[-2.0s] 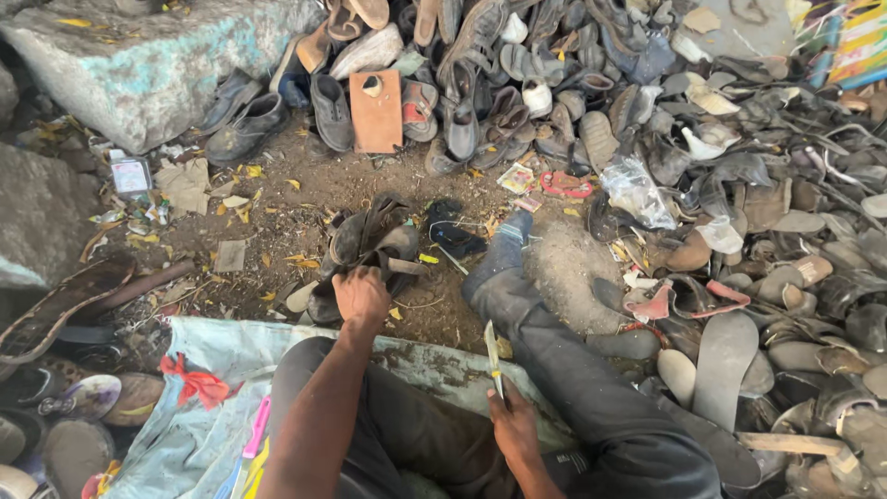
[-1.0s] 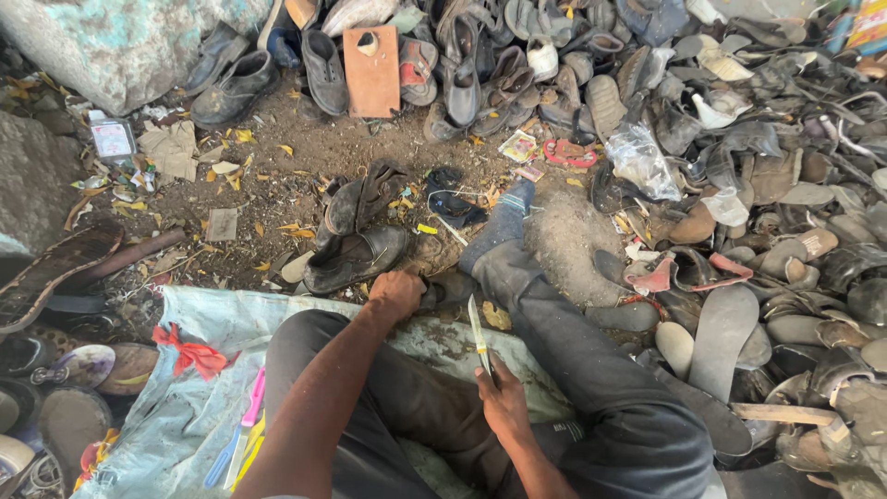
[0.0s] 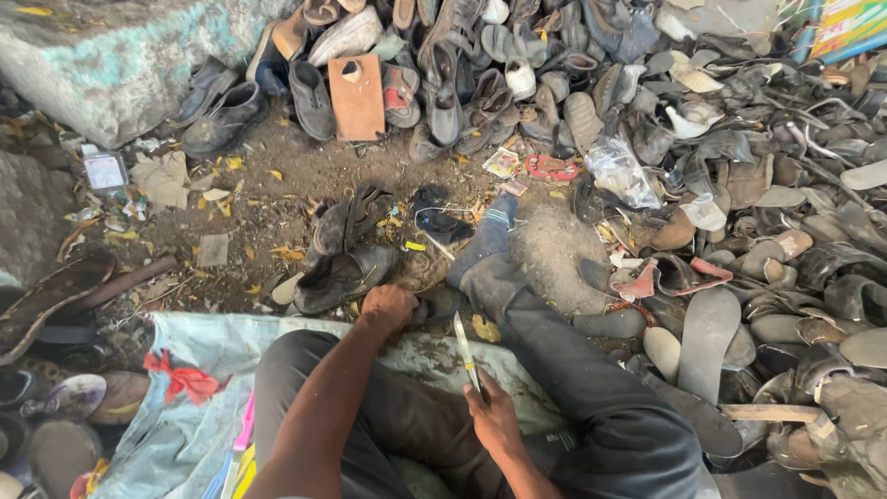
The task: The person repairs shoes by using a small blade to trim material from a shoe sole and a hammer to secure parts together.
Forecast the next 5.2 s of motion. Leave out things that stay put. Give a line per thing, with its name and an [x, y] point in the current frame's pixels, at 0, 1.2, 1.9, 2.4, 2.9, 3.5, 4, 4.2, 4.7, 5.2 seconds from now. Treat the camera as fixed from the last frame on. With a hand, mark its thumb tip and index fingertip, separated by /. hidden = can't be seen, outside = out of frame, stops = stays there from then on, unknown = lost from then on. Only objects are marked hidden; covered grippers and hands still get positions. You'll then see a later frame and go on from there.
knife with yellow handle: [468, 359] [465, 355] [482, 347] [485, 344] [478, 355] [474, 345] [450, 322] [452, 330] [455, 329] [444, 330]
small dark shoe with buckle strap: [434, 305] [413, 301] [426, 258] [453, 234] [412, 272] [427, 304] stops
left hand: [405, 307]/[405, 304] [377, 296]/[367, 288] [397, 268]/[395, 268] [476, 237]/[476, 218] [416, 298]/[413, 292] [434, 304]/[426, 301] [432, 307]/[424, 305] stops
right hand: [466, 385]/[473, 365] [465, 383]/[471, 360] [478, 376]/[485, 357] [483, 374]/[483, 363] [477, 381]/[483, 363] [473, 373]/[481, 349] [452, 347]/[459, 321] [455, 360]/[461, 333] [460, 337]/[460, 331] [453, 339]/[453, 345]

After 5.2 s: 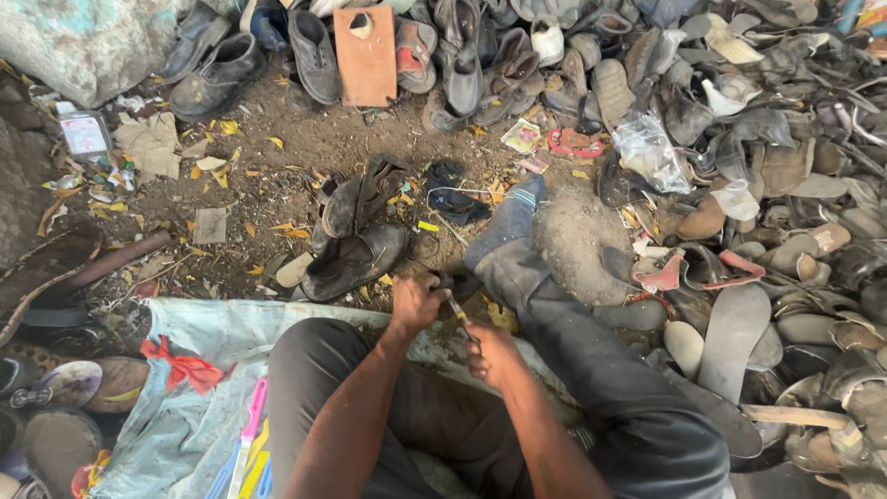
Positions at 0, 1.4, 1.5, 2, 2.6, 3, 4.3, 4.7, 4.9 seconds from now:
knife with yellow handle: [460, 316] [441, 346] [436, 340] [443, 339] [482, 354] [485, 362] [464, 380] [459, 371] [465, 365]
small dark shoe with buckle strap: [446, 288] [452, 295] [449, 296] [456, 298] [474, 303] [485, 315] [481, 316] [477, 314] [482, 320]
left hand: [448, 293]/[438, 292] [450, 290]/[441, 281] [449, 289]/[444, 283] [454, 304]/[446, 300] [480, 317]/[476, 314] [490, 316]/[478, 308] [480, 301]/[477, 304] [474, 298]/[474, 302] [473, 322]/[481, 315]
right hand: [469, 326]/[469, 332] [439, 351]/[435, 353] [435, 357]/[431, 362] [444, 364]/[442, 366] [480, 361]/[476, 360] [484, 370]/[482, 368] [456, 393]/[462, 383] [447, 387]/[442, 389] [456, 376]/[451, 377]

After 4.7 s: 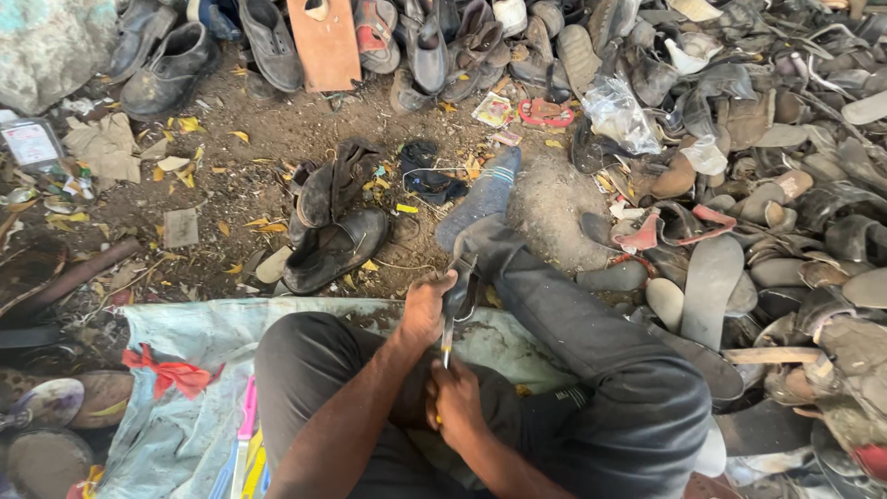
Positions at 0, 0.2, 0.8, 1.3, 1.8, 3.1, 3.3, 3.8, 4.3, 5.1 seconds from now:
knife with yellow handle: [446, 348] [452, 341] [476, 326] [463, 303] [463, 309] [452, 287] [451, 311] [448, 319] [465, 316] [460, 299]
small dark shoe with buckle strap: [459, 291] [464, 297] [397, 292] [407, 287] [397, 291] [409, 270] [407, 274] [410, 278] [424, 270] [428, 267]
left hand: [454, 276]/[454, 280] [456, 300]/[463, 292] [451, 297]/[452, 291] [453, 282]/[441, 279] [451, 271]/[440, 265] [437, 257]/[434, 253] [433, 257]/[430, 251] [433, 254]/[429, 251] [440, 285]/[426, 270] [443, 276]/[440, 275]
right hand: [436, 364]/[431, 367] [444, 353]/[440, 355] [474, 341]/[474, 332] [464, 319]/[467, 322] [462, 318]/[465, 320] [452, 304]/[457, 302] [451, 324]/[455, 316] [449, 340]/[454, 335] [463, 330]/[467, 315] [461, 317]/[461, 308]

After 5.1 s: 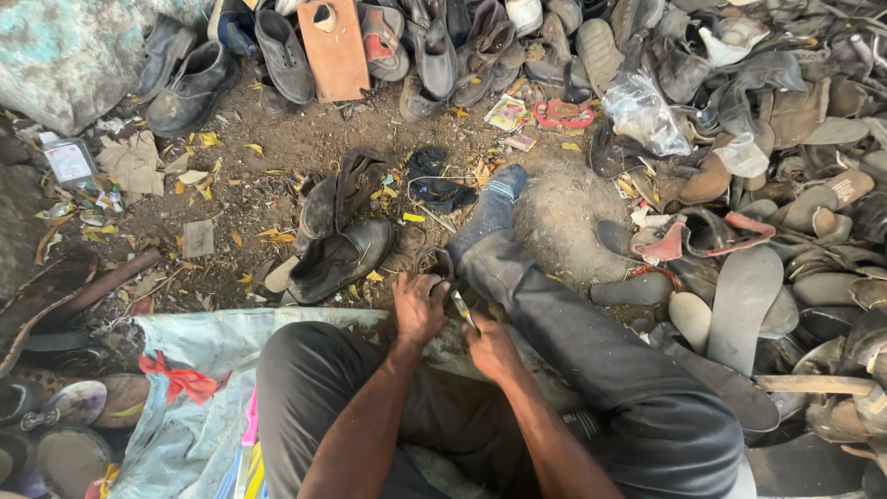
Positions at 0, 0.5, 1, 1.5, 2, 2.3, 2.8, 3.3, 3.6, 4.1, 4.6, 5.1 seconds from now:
knife with yellow handle: [464, 312] [459, 325] [450, 359] [468, 344] [470, 353] [470, 349] [462, 364] [451, 371] [465, 332] [456, 346] [461, 350] [494, 395]
small dark shoe with buckle strap: [431, 279] [431, 285] [437, 284] [450, 283] [453, 279] [462, 280] [458, 285] [446, 291] [415, 290] [413, 294] [407, 302] [415, 319]
dark brown shoe sole: hidden hidden hidden hidden hidden hidden hidden hidden hidden hidden [425, 325] [452, 328]
left hand: [446, 288]/[443, 287] [443, 288]/[442, 287] [440, 276]/[432, 273] [457, 322]/[448, 306] [464, 305]/[458, 303] [470, 308]/[468, 302] [461, 296]/[465, 303] [445, 292]/[447, 293] [432, 308]/[419, 309] [425, 314]/[415, 316] [424, 324]/[413, 324] [424, 343]/[415, 335]
right hand: [465, 330]/[466, 321] [460, 340]/[460, 327] [453, 371]/[453, 355] [467, 358]/[469, 346] [474, 368]/[474, 361] [470, 369]/[471, 363] [453, 382]/[460, 378] [441, 383]/[452, 361] [465, 358]/[473, 332] [468, 364]/[464, 348] [477, 370]/[466, 351] [513, 412]/[500, 382]

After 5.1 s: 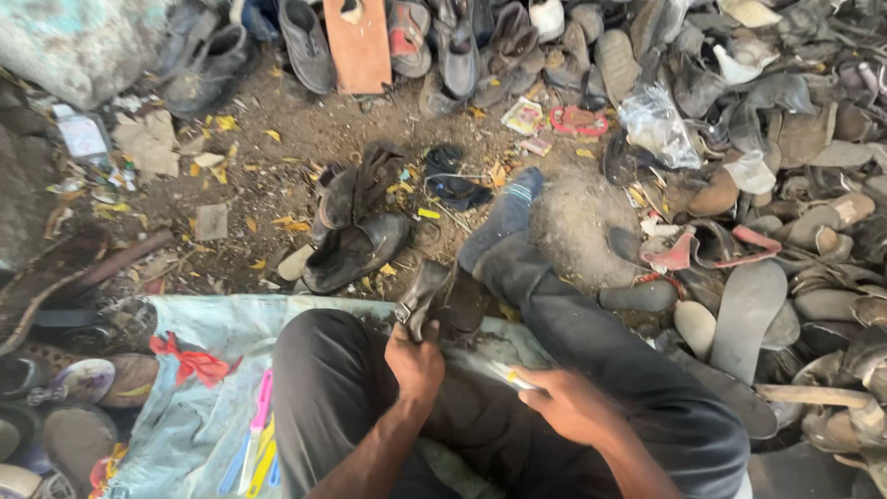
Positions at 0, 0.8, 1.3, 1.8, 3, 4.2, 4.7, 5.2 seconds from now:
knife with yellow handle: [502, 371] [521, 357] [498, 339] [498, 337] [513, 304] [512, 305] [485, 320] [470, 289]
small dark shoe with buckle strap: [427, 295] [342, 310] [439, 282] [394, 279] hidden hidden hidden hidden
dark brown shoe sole: [464, 306] [464, 306] [464, 306] [464, 306] [384, 281] hidden hidden hidden
dusty black leather shoe: [356, 252] [356, 252] [356, 252] [356, 252] [356, 252] [434, 263] stops
left hand: [435, 319]/[426, 311] [398, 335]/[376, 329] [479, 336]/[453, 293] [406, 287]/[397, 279] [350, 333]/[355, 310] [434, 302]/[428, 293] [441, 283]/[443, 275] [439, 276]/[439, 271]
right hand: [520, 388]/[508, 359] [535, 384]/[535, 356] [504, 359]/[506, 336] [503, 359]/[503, 331] [511, 332]/[520, 308] [509, 339]/[519, 315] [491, 353]/[499, 328] [481, 315]/[481, 289]

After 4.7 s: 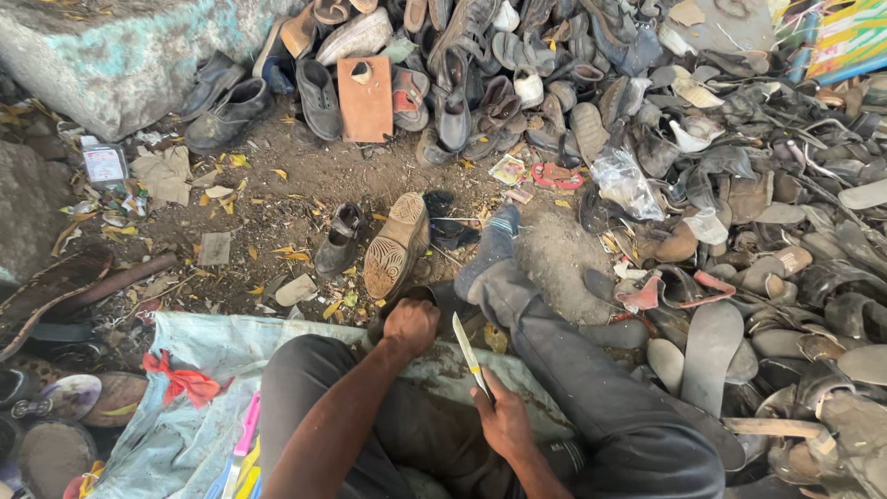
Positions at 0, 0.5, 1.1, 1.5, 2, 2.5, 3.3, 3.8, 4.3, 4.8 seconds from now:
knife with yellow handle: [471, 360] [458, 331] [457, 340] [455, 344] [457, 343] [454, 334] [436, 358] [432, 367] [430, 388] [476, 365]
dusty black leather shoe: [423, 305] [424, 302] [420, 297] [419, 297] [427, 303] [425, 296] [430, 297] [437, 301] [434, 309] [455, 306]
left hand: [430, 326]/[431, 318] [428, 318]/[428, 314] [432, 321]/[434, 316] [433, 321]/[430, 316] [436, 315]/[433, 310] [435, 316]/[433, 312] [440, 316]/[438, 312] [446, 315]/[443, 311] [449, 331]/[439, 320] [466, 324]/[461, 318]
right hand: [475, 391]/[483, 368] [467, 355]/[468, 331] [466, 365]/[467, 336] [463, 370]/[462, 343] [463, 357]/[465, 339] [459, 349]/[459, 337] [434, 371]/[430, 380] [426, 377]/[424, 385] [427, 402]/[424, 404] [469, 378]/[472, 367]

